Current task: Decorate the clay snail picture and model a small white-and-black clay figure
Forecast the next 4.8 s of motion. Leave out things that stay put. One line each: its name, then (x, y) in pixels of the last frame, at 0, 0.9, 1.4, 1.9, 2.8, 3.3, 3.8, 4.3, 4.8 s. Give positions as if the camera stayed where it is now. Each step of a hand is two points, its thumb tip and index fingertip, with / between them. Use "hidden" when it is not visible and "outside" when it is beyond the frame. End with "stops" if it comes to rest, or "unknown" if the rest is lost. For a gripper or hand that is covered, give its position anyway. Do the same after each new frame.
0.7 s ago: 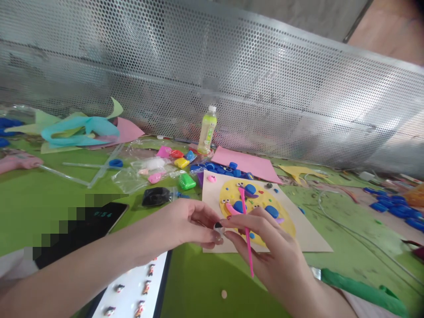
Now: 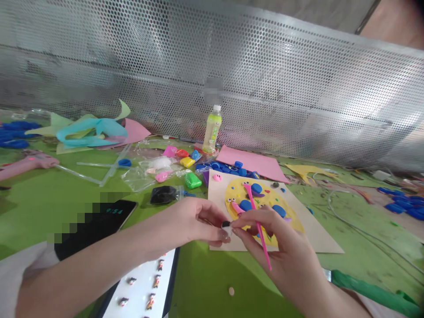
small white-and-black clay figure: (227, 228) (223, 227) hidden hidden (215, 227) (215, 224) (216, 220) (217, 217) (223, 217)
pink sculpting tool: (260, 230) (270, 225) (264, 212) (269, 214) (243, 225) (243, 221) (243, 227) stops
left hand: (234, 235)/(230, 226) (228, 234)/(228, 229) (237, 238)/(243, 227) (229, 223)/(234, 224) (227, 212)/(223, 219) (241, 219)/(233, 232) (222, 229)/(226, 223) (228, 221)/(225, 211) (228, 226)/(232, 213)
right hand: (240, 229)/(239, 223) (240, 222)/(246, 216) (243, 219)/(244, 210) (246, 214)/(246, 214) (262, 233)/(232, 216) (235, 226)/(233, 216) (247, 221)/(249, 226) (251, 218)/(250, 225) (247, 219)/(251, 223)

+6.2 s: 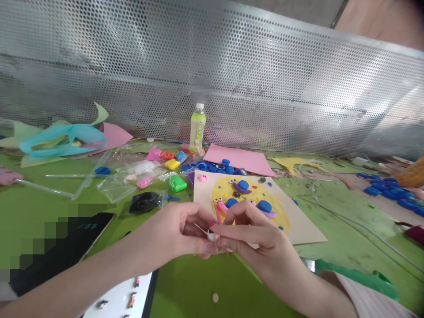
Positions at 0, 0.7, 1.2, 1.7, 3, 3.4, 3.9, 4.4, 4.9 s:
small white-and-black clay figure: (212, 235) (213, 234) (214, 236) (215, 235) (200, 213) (208, 224) (210, 227) (213, 230) (210, 225)
small beige clay piece: (215, 298) (215, 298) (215, 298) (215, 298) hidden (217, 236) (220, 233) hidden hidden
left hand: (221, 249)/(222, 235) (224, 247)/(221, 231) (220, 248)/(220, 231) (222, 249)/(221, 234) (208, 224)/(205, 211) (210, 229)/(214, 219) (212, 231)/(215, 221) (215, 236)/(218, 223) (215, 231)/(213, 219)
right hand: (224, 237)/(209, 234) (216, 235)/(217, 223) (218, 234)/(213, 223) (216, 233)/(213, 222) (218, 301)/(213, 314) (221, 241)/(213, 243) (222, 232)/(218, 233) (221, 237)/(218, 240) (229, 234)/(227, 235)

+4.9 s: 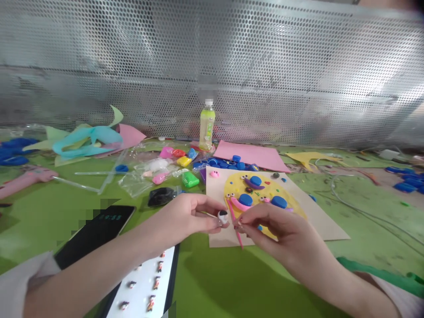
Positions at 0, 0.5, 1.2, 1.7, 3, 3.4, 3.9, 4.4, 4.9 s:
small white-and-black clay figure: (223, 217) (221, 215) (223, 218) (223, 221) (233, 222) (234, 223) (235, 226) (234, 226) (234, 221)
left hand: (229, 222)/(226, 212) (227, 221)/(226, 210) (229, 224)/(229, 214) (224, 227)/(228, 215) (234, 215)/(239, 213) (237, 216)/(237, 216) (241, 220)/(239, 219) (241, 220)/(239, 219) (239, 216)/(238, 216)
right hand: (244, 226)/(241, 226) (242, 225)/(235, 227) (247, 220)/(242, 226) (247, 220)/(245, 227) (245, 217)/(244, 220) (245, 224)/(240, 226) (243, 227)/(236, 225) (247, 226)/(233, 225) (253, 233)/(238, 223)

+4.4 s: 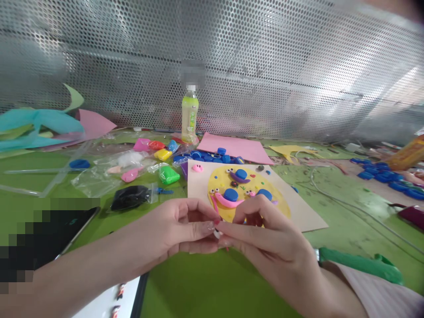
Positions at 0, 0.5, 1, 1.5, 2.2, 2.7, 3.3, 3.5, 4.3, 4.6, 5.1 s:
small white-and-black clay figure: (217, 231) (217, 226) (216, 224) (216, 227) (219, 231) (219, 226) (218, 225) (218, 225) (212, 254) (208, 273) (206, 273)
left hand: (225, 223)/(223, 222) (223, 220)/(222, 219) (220, 219)/(218, 217) (219, 219)/(220, 217) (220, 215)/(228, 229) (231, 227)/(229, 246) (227, 224)/(231, 233) (227, 226)/(232, 234) (185, 170)/(190, 184) (140, 153)/(135, 165) (151, 204)/(148, 186)
right hand: (233, 230)/(216, 230) (239, 240)/(221, 228) (243, 244)/(223, 228) (242, 245)/(222, 229) (228, 233)/(220, 223) (228, 231)/(223, 222) (223, 229)/(220, 224) (224, 225)/(219, 224) (212, 268)/(201, 249) (191, 285)/(184, 257) (217, 247)/(206, 255)

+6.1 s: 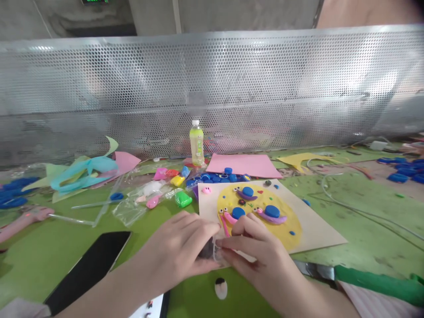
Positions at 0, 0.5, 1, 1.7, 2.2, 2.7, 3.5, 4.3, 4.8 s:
bag of black clay: (209, 250) (207, 243) (169, 210) (205, 250) (215, 258) (174, 215) (156, 215) stops
left hand: (222, 260)/(220, 235) (216, 247)/(218, 227) (176, 216)/(175, 198) (219, 259)/(220, 227) (232, 274)/(226, 230) (180, 219)/(178, 204) (164, 283)/(158, 259) (244, 219)/(243, 233) (148, 307)/(174, 229)
right hand: (224, 245)/(216, 247) (222, 237)/(217, 245) (230, 234)/(223, 237) (223, 247)/(216, 252) (225, 252)/(223, 262) (234, 250)/(236, 247) (246, 241)/(249, 252) (247, 226)/(241, 228) unknown

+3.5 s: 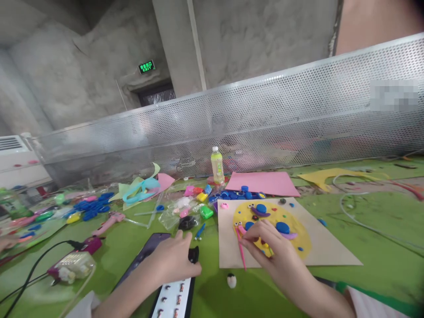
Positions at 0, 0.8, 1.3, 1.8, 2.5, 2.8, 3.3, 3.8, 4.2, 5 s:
small white-and-black clay figure: (231, 280) (231, 280) (231, 280) (231, 280) (231, 280) (231, 280) (228, 253) (231, 249) (232, 251) (235, 254)
left hand: (195, 264)/(191, 251) (245, 224)/(248, 236) (186, 278)/(201, 233) (195, 255)/(185, 245) (205, 239)/(191, 240) (232, 287)/(237, 271) (228, 261)/(231, 253) (228, 253)/(234, 247) (234, 256)/(233, 249) (235, 260)/(236, 251)
right hand: (245, 238)/(248, 246) (246, 228)/(242, 229) unknown

